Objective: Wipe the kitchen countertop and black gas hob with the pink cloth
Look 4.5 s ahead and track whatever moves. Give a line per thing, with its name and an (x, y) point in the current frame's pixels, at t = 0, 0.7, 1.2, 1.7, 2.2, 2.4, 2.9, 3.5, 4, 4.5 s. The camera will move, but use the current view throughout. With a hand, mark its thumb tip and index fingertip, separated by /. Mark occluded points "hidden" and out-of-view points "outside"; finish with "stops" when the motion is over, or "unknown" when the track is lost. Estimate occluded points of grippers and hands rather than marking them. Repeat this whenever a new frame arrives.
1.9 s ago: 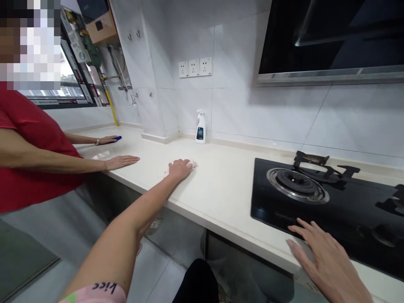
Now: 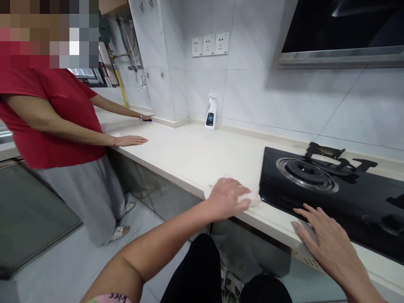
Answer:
pale pink cloth: (235, 194) (183, 171) (189, 148) (223, 155) (232, 184) (240, 189) (229, 191) (326, 209) (269, 188) (293, 208)
left hand: (247, 199)/(248, 191) (192, 170)/(193, 164) (198, 143)/(196, 143) (235, 156)/(234, 152) (246, 193)/(248, 185) (261, 203)/(262, 191) (225, 162)/(226, 160) (231, 185)/(230, 176) (229, 183)/(229, 176) (224, 178)/(228, 175)

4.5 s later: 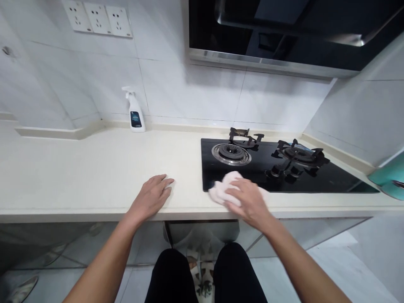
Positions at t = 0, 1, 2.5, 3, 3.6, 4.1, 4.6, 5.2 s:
pale pink cloth: (231, 190) (238, 192) (253, 157) (249, 161) (206, 151) (204, 156) (247, 165) (270, 158)
left hand: (168, 188)/(172, 182) (196, 182)/(195, 179) (197, 193)/(195, 185) (198, 193)/(197, 185) (200, 198)/(200, 188) (198, 195)/(198, 187) (196, 194)/(196, 186) (197, 191)/(195, 184)
right hand: (226, 201)/(224, 193) (234, 203)/(231, 194) (249, 151)/(252, 151) (243, 161)/(245, 157) (199, 149)/(201, 145) (199, 159)/(198, 152) (252, 172)/(241, 164) (265, 159)/(265, 152)

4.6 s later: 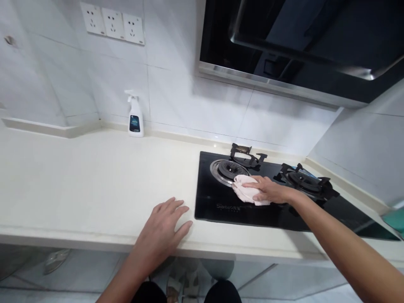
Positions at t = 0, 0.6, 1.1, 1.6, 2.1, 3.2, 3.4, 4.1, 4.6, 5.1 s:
pale pink cloth: (249, 189) (275, 183) (255, 193) (270, 182) (282, 187) (294, 190) (296, 191) (268, 180) (258, 200) (333, 225)
right hand: (254, 198)/(243, 186) (269, 183)/(269, 175) (259, 204)/(250, 194) (272, 192)/(263, 180) (293, 199)/(284, 196) unknown

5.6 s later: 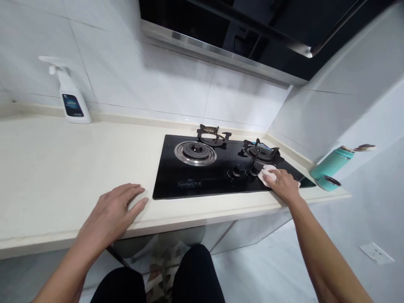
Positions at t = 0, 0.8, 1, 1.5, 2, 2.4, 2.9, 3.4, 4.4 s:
pale pink cloth: (273, 177) (250, 192) (294, 189) (276, 208) (188, 227) (237, 213) (282, 200) (283, 204) (162, 222)
right hand: (266, 178)/(269, 175) (249, 195)/(250, 189) (288, 187)/(292, 186) (265, 207)/(285, 207) (178, 242)/(188, 225) unknown

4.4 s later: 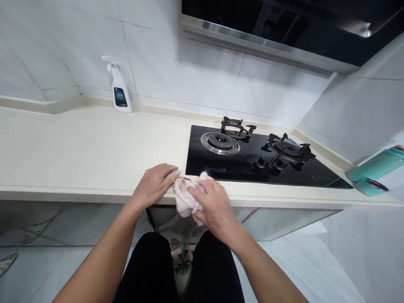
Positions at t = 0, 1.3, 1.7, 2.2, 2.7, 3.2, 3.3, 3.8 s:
pale pink cloth: (192, 194) (242, 170) (238, 151) (209, 161) (183, 190) (276, 196) (256, 196) (175, 202)
left hand: (178, 173)/(179, 173) (179, 179)/(179, 172) (179, 180)/(180, 173) (175, 172)/(180, 168) (169, 168)/(173, 162) (174, 171)/(180, 169) (173, 170)/(179, 167) (177, 202)/(180, 179)
right hand: (195, 209)/(188, 190) (241, 167)/(240, 160) (235, 148)/(240, 144) (205, 162)/(204, 152) (182, 195)/(174, 188) (268, 197)/(270, 191) (250, 196)/(253, 189) (181, 201)/(180, 179)

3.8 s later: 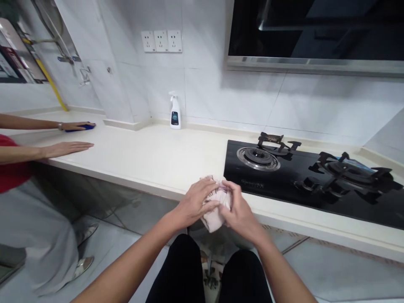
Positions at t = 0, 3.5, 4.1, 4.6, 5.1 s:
pale pink cloth: (215, 203) (177, 146) (220, 148) (213, 178) (209, 169)
left hand: (217, 203)/(220, 184) (186, 142)/(180, 139) (230, 146)/(225, 143) (223, 190)/(222, 178) (209, 153)/(215, 154)

